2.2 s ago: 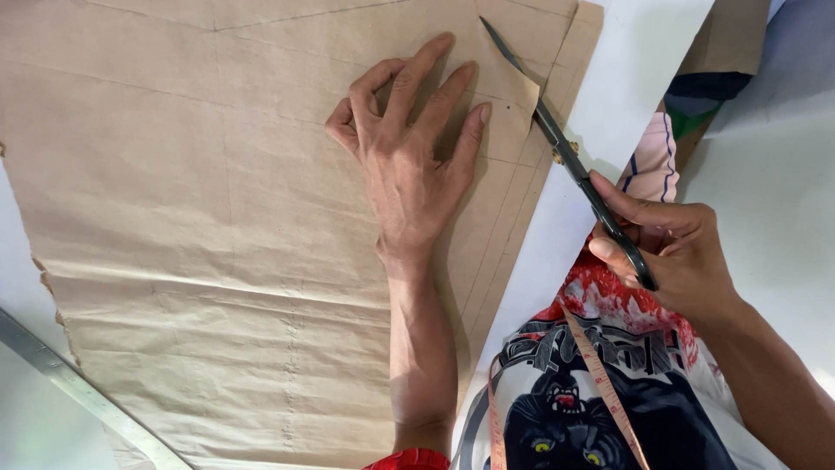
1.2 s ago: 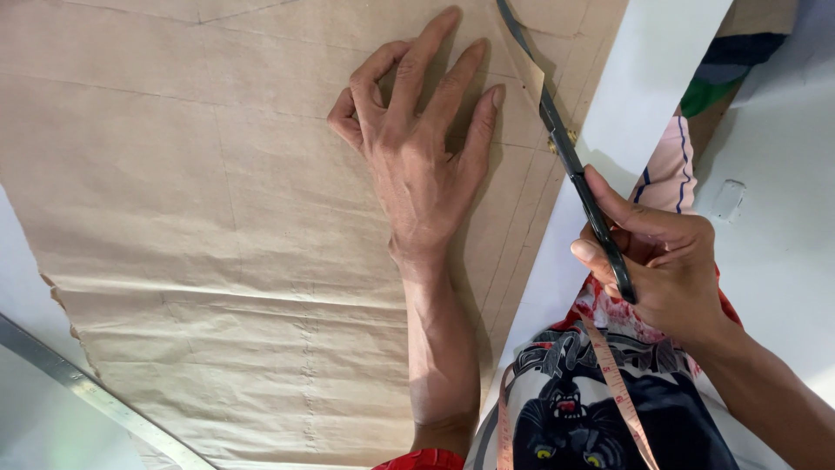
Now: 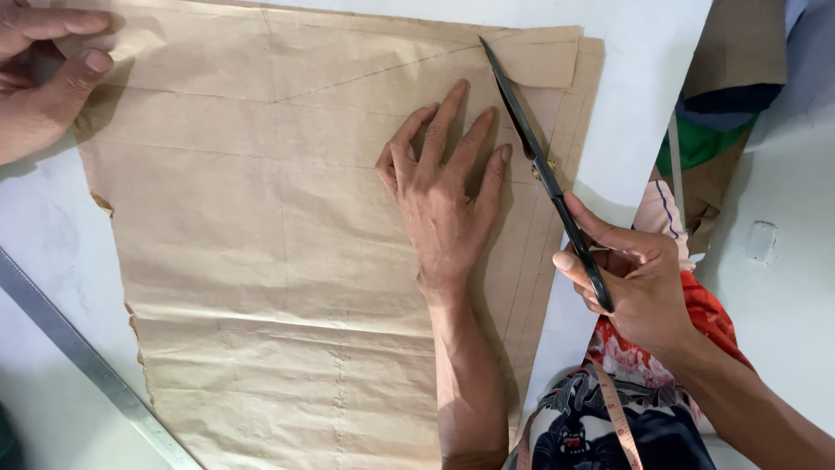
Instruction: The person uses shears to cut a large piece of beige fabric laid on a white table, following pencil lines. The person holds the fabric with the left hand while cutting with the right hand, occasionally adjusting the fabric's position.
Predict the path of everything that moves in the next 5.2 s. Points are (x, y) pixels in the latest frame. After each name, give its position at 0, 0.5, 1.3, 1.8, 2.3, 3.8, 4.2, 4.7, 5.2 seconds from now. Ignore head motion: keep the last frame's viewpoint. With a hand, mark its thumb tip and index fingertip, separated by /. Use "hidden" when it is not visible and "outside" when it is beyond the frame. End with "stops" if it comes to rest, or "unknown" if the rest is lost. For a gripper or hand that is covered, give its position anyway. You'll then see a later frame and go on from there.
black tailor's shears: (545, 172) (544, 166) (545, 151) (782, 55) (712, 72) outside outside outside outside
large beige pattern sheet: (320, 261) (320, 261) (320, 261) (320, 261) (320, 261) (320, 261) (396, 307) (395, 310) (407, 306)
left hand: (503, 139)/(493, 114) (502, 137)/(494, 113) (500, 134)/(494, 112) (493, 139)/(490, 122) (503, 144)/(498, 120) (525, 67)/(471, 91) (498, 99)/(482, 106) (491, 100)/(468, 92) (486, 88)/(456, 90)
right hand: (558, 260)/(562, 199) (557, 258)/(560, 195) (560, 246)/(568, 181) (747, 162)/(789, 85) (794, 166)/(770, 86) outside outside outside outside

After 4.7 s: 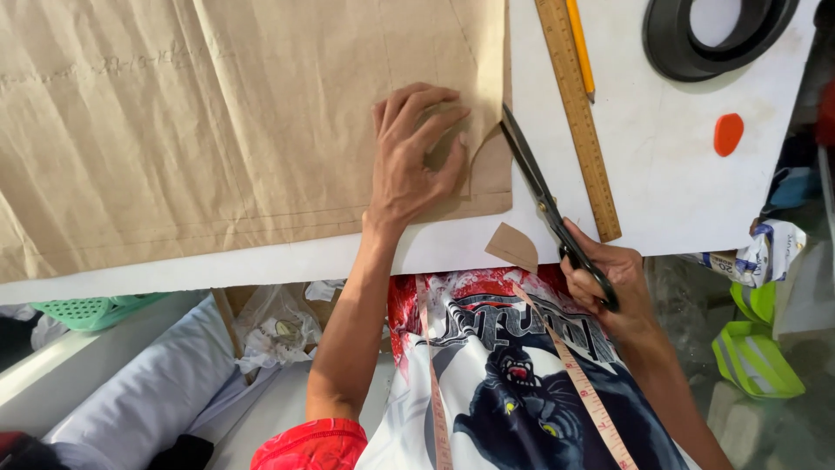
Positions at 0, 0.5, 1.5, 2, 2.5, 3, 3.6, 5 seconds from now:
black tailor's shears: (548, 208) (543, 200) (534, 198) (531, 190) (526, 182) (522, 170) (521, 160) (511, 134)
large beige pattern sheet: (241, 104) (255, 115) (269, 117) stops
left hand: (463, 136)/(466, 116) (471, 129)/(466, 106) (462, 122)/(460, 110) stops
right hand: (573, 276)/(566, 227) (557, 270)/(564, 220) (545, 271)/(555, 218) (542, 263)/(552, 212) (533, 254)/(545, 203) (528, 244)/(538, 194) (529, 234)/(538, 184) (527, 208)/(530, 161)

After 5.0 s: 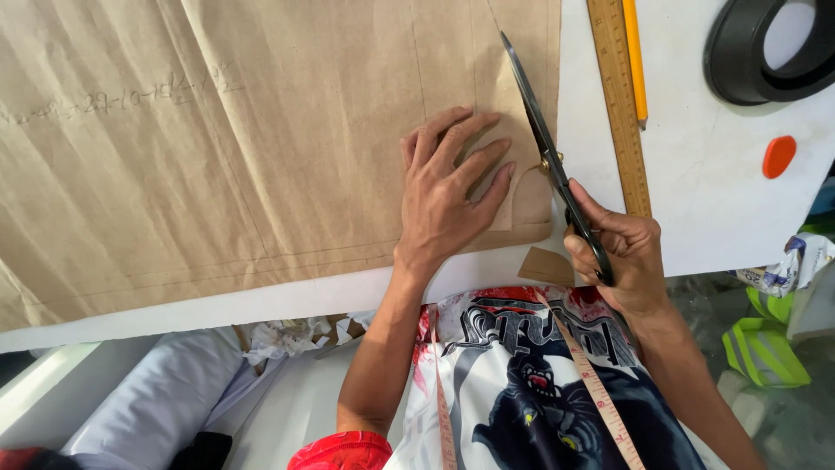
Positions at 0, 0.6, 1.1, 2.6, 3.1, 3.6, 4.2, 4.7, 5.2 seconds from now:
black tailor's shears: (552, 162) (549, 145) (546, 135) (536, 103) (535, 96) (533, 90) (535, 95) (535, 91) (533, 88)
right hand: (569, 243)/(572, 192) (565, 230)/(568, 177) (562, 219)/(564, 166) (554, 189)/(555, 135) (555, 180)/(558, 125) (555, 177)/(557, 122) (552, 184)/(555, 129) (554, 176)/(555, 122) (552, 173)/(556, 118)

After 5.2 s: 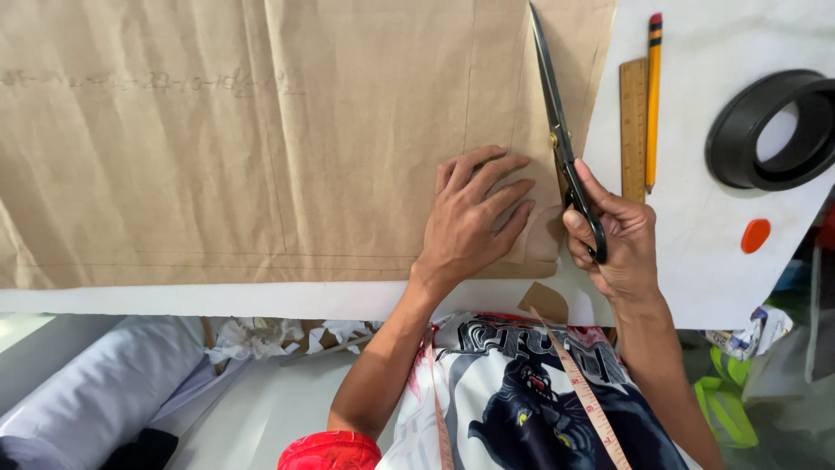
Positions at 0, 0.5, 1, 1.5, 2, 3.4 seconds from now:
black tailor's shears: (560, 140) (640, 235) (656, 233) (645, 232) (657, 194) (687, 42)
left hand: (531, 196)/(533, 188) (546, 247)/(554, 240) (604, 404)/(607, 386) (564, 389)/(564, 378) (520, 365)/(525, 354) (558, 123)/(512, 116)
right hand: (566, 217)/(576, 169) (637, 316)/(655, 260) (645, 293)/(665, 251) (627, 295)/(655, 254) (665, 256)/(673, 204) (783, 92)/(725, 42)

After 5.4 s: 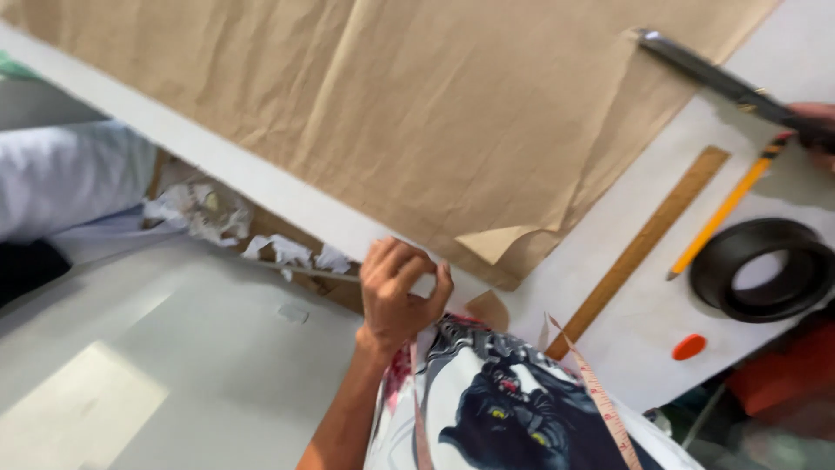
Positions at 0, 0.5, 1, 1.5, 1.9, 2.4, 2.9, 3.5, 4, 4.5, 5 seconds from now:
black tailor's shears: (754, 101) (746, 102) (738, 122) (738, 129) (733, 127) (728, 120) (722, 111) (709, 106) (698, 98) (683, 90) (672, 82)
left hand: (444, 257)/(430, 279) (587, 133)/(584, 55) (597, 121)/(582, 51) (595, 116)/(583, 50) (597, 119)/(583, 52) (594, 122)/(585, 54) (593, 125)/(585, 54) (592, 121)/(583, 54) (587, 119)/(582, 54) (581, 127)/(576, 59) (574, 131)/(574, 62)
right hand: (805, 154)/(780, 108) (833, 165)/(790, 107) (813, 198)/(780, 126) (820, 205)/(777, 132) (815, 201)/(774, 127) (810, 196)/(766, 124) (799, 186)/(756, 115) (787, 181)/(749, 106) (775, 172)/(737, 97) (760, 167)/(721, 90) (747, 159)/(709, 82)

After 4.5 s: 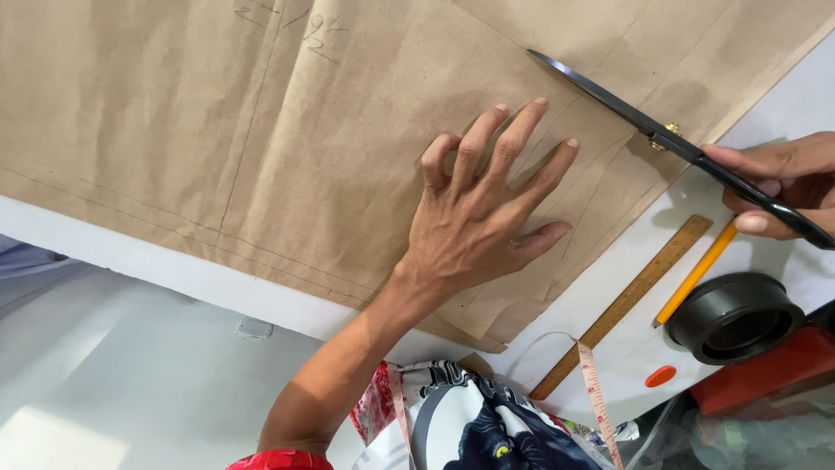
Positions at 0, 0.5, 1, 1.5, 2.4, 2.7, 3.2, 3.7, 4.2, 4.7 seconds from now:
black tailor's shears: (664, 137) (654, 129) (642, 122) (628, 117) (613, 107) (610, 109) (618, 111) (735, 277) (695, 376) (640, 382)
left hand: (570, 213)/(567, 148) (561, 213)/(565, 151) (558, 210)/(562, 152) (556, 211)/(558, 150) (548, 204)/(554, 149) (548, 204)/(555, 149) (541, 202)/(553, 152) (578, 287)/(592, 270) outside (412, 426)/(411, 418)
right hand: (740, 226)/(706, 145) (728, 219)/(694, 136) (716, 215)/(684, 129) (702, 208)/(669, 123) (686, 200)/(654, 113) (683, 204)/(648, 115) (697, 206)/(661, 119) (712, 393)/(745, 315) (622, 418)/(690, 392) (582, 413)/(637, 391)

